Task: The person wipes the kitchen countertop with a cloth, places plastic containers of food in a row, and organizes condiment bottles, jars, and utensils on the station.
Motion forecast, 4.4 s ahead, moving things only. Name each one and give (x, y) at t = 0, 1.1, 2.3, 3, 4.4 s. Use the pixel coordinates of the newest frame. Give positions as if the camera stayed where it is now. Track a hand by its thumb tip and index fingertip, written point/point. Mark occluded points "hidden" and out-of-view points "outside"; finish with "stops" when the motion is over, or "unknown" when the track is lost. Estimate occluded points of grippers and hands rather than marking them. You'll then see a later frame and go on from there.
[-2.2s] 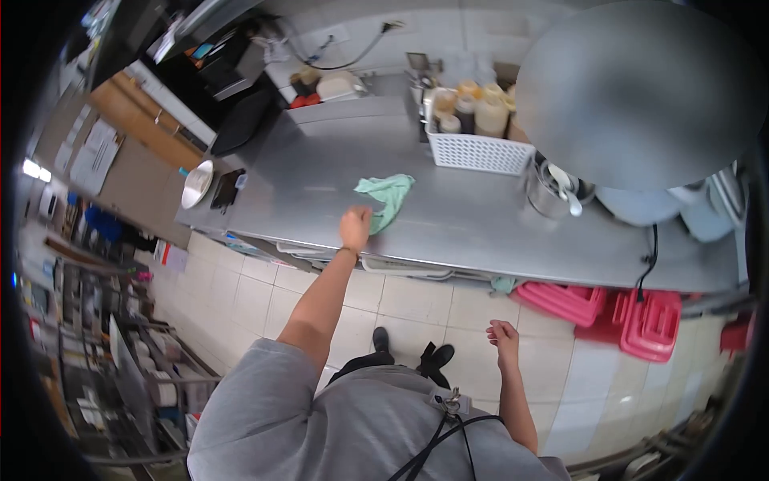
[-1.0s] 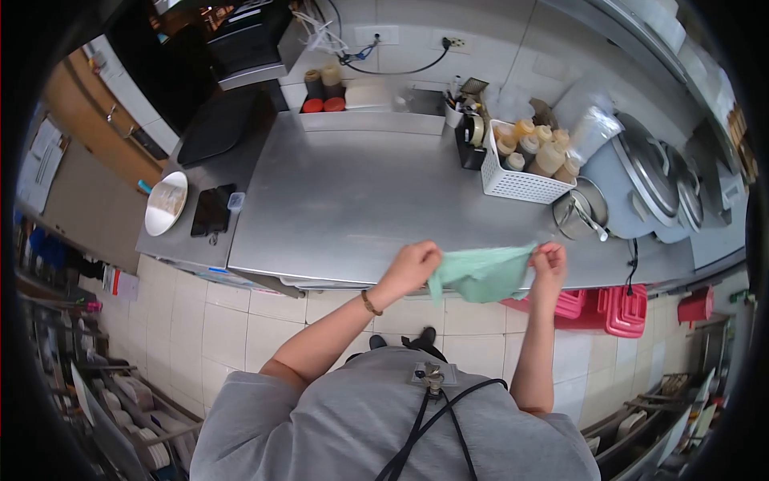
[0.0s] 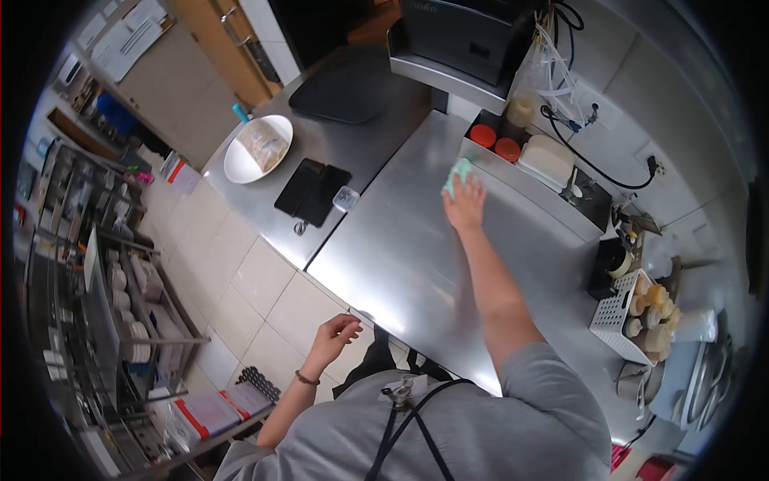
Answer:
green cloth: (459, 177) (539, 237) (528, 306) (599, 380) (585, 390)
left hand: (356, 323)/(359, 322) (378, 265)/(380, 264) (446, 248)/(446, 244) (551, 171)/(567, 151) (512, 304)/(543, 269)
right hand: (445, 197)/(457, 177) (510, 230)/(532, 224) (499, 326)/(514, 309) (585, 377)/(601, 372) (525, 323)/(543, 305)

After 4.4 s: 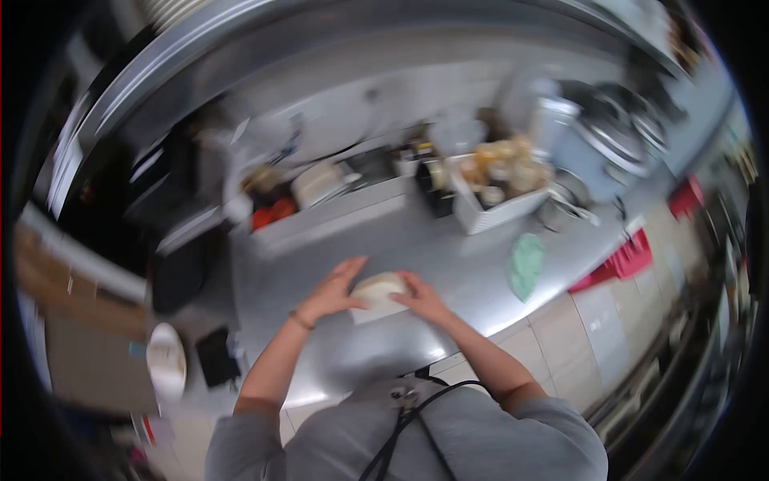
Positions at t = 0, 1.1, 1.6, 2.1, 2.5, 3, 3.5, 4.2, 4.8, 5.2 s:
white plastic container with yellow inside: (379, 296) (372, 292) (372, 292) (372, 292) (372, 292) (372, 292) (349, 313) (372, 322) (357, 331) (357, 331)
white plastic container with yellow inside: hidden (297, 220) (327, 283) (313, 325) (319, 324) (311, 337) (305, 346) (293, 345) stops
white plastic container with yellow inside: hidden (331, 221) (368, 275) (440, 272) (431, 283) (346, 340) (323, 341) stops
white plastic container with yellow inside: hidden (328, 222) (351, 284) (418, 287) (413, 306) (413, 306) (413, 306) (403, 317) (386, 315) (386, 315)
white plastic container with yellow inside: hidden (315, 222) (341, 285) (416, 291) (405, 290) stops
left hand: (364, 300)/(360, 256) (302, 244)/(289, 217) (320, 294)/(324, 279) (287, 326)/(305, 321) (300, 335)/(311, 339) (306, 352)/(294, 341) (304, 329)/(295, 319) (359, 324)/(354, 300) (313, 320)/(299, 301) (283, 352)/(269, 339)
right hand: (393, 297)/(395, 272) (395, 264)/(395, 281) (356, 273)/(355, 268) (445, 265)/(451, 255) (440, 273)/(448, 263) (351, 330)/(354, 316) (355, 307)/(359, 295) (414, 314)/(423, 295) (410, 265)/(419, 250) (350, 188)/(370, 164)

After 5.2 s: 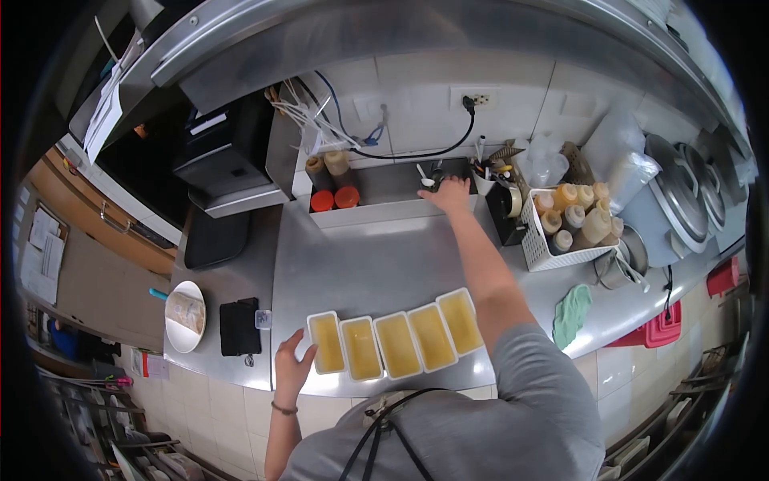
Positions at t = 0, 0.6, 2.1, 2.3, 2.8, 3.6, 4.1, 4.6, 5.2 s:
small clear glass: (431, 185) (460, 196) (489, 284) stops
bunch of spoons: (429, 176) (473, 185) (499, 272) stops
dark sauce squeeze bottle: (318, 172) (318, 172) (249, 223) (252, 233) (376, 236) (465, 203) stops
pale-topped sauce squeeze bottle: (339, 167) (339, 167) hidden (331, 175) (450, 213) (490, 201) stops
glass jar of dark condiment: (346, 198) (346, 198) (346, 198) (346, 198) (346, 198) (347, 198) (380, 200) (413, 242) (419, 237)
orange-red jar lid: (346, 196) (346, 196) (346, 196) (346, 196) (346, 196) (359, 191) (369, 187) (415, 234) (419, 230)
left hand: (316, 350)/(304, 332) (306, 330)/(298, 316) (263, 211)/(251, 205) (266, 231)/(247, 219) (378, 238)/(367, 213) (381, 193)/(362, 179) (380, 192)/(373, 193) (404, 226)/(387, 203) (335, 210)/(315, 195)
right hand: (424, 194)/(449, 175) (455, 196)/(469, 196) (326, 175)/(339, 162) (326, 185)/(338, 159) (442, 214)/(458, 184) (512, 216)/(521, 199) (528, 235)/(531, 223) (446, 258)/(449, 240) (414, 248)/(426, 215)

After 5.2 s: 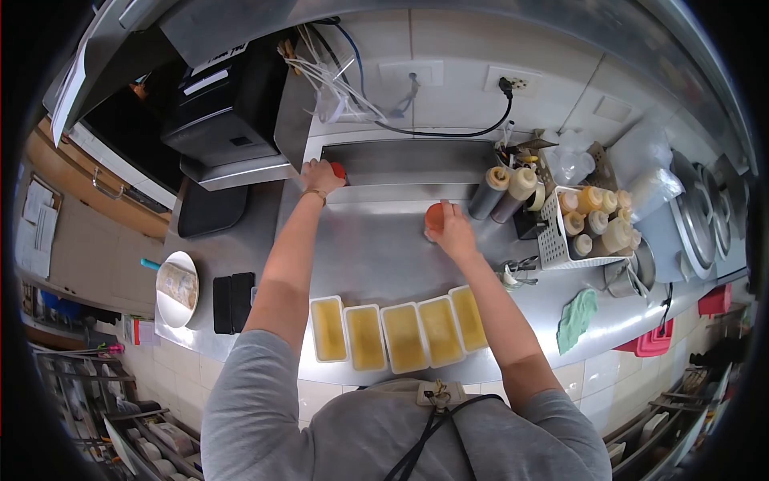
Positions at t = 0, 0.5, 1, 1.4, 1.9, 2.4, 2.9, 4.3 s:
glass jar of dark condiment: (436, 222) (451, 224) (455, 228) stops
glass jar of red chili: (334, 176) (373, 202) (407, 227) (409, 231) (403, 224) (406, 230) (397, 224) (399, 225)
bright red jar lid: (335, 171) (368, 192) (408, 218) (406, 213) (404, 214) (468, 185) hidden (600, 174)
orange-red jar lid: (437, 215) (453, 215) (461, 218) (461, 218) (461, 218) (461, 218) (461, 218) (456, 225)
left hand: (345, 183)/(324, 165) (378, 205)/(361, 178) (424, 245)/(413, 213) (424, 238)/(415, 206) (423, 240)/(409, 201) (416, 250)/(407, 216) (408, 245)/(392, 210) (473, 257)/(451, 214)
right hand: (430, 234)/(446, 200) (446, 235)/(465, 201) (405, 221)/(421, 205) (402, 223)/(404, 204) (412, 233)/(407, 190) (473, 209)/(476, 171) (589, 144)/(600, 137) (494, 213)/(496, 174)

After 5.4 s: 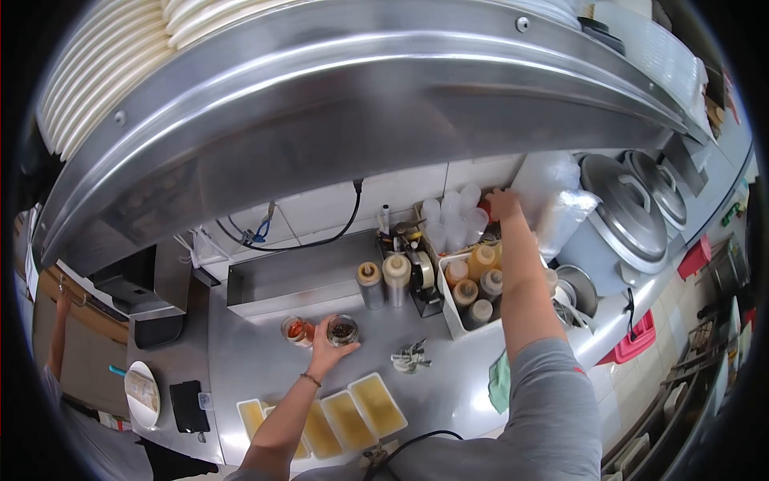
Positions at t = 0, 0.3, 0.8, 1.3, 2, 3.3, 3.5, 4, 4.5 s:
small clear glass: (405, 361) (405, 361) (405, 361) (405, 361) (405, 361) (404, 367) (408, 364) (409, 363) (435, 353)
bunch of spoons: (413, 355) (413, 355) (413, 355) (413, 355) (413, 355) (412, 345) (417, 343) (426, 341) (453, 344)
glass jar of dark condiment: (342, 332) (347, 320) (349, 312) (349, 312) (344, 304) (350, 302) stops
glass jar of red chili: (298, 331) (298, 331) (298, 331) (297, 331) (323, 306) stops
left hand: (357, 345)/(334, 317) (361, 332)/(340, 305) (349, 339)/(325, 307) (298, 351)/(279, 332) (316, 324)/(302, 309) (286, 441)/(267, 420) (280, 439)/(266, 423) (344, 400)/(340, 381) (441, 371)/(439, 321)
right hand: (493, 212)/(489, 199) (489, 214)/(486, 205) (500, 220)/(500, 212) (402, 282)/(400, 268) (348, 328)/(347, 310) (395, 357)/(416, 336) (396, 349)/(404, 337) (410, 343)/(413, 341) (437, 340)/(441, 338)

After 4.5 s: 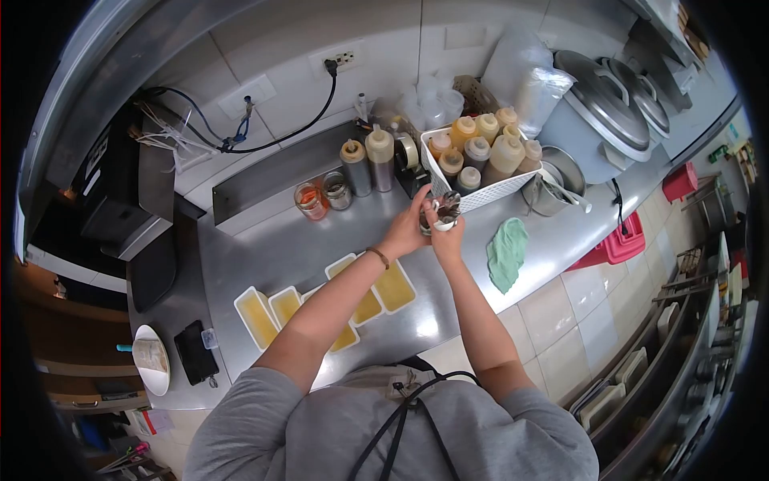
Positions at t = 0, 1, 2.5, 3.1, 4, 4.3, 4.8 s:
small clear glass: (429, 221) (520, 351) (446, 255) stops
bunch of spoons: (446, 210) (588, 243) (485, 137) (434, 89) (374, 107) stops
left hand: (439, 242)/(429, 188) (523, 328)/(527, 340) (357, 132)/(372, 123) (381, 105)/(380, 91) (367, 110)/(366, 84) (369, 108)/(366, 91) (299, 268)/(284, 214)
right hand: (429, 205)/(433, 204) (616, 211)/(604, 234) (474, 114)/(480, 124) (414, 75)/(420, 83) (368, 109)/(373, 98) (389, 94)/(394, 74) (452, 306)/(448, 298)

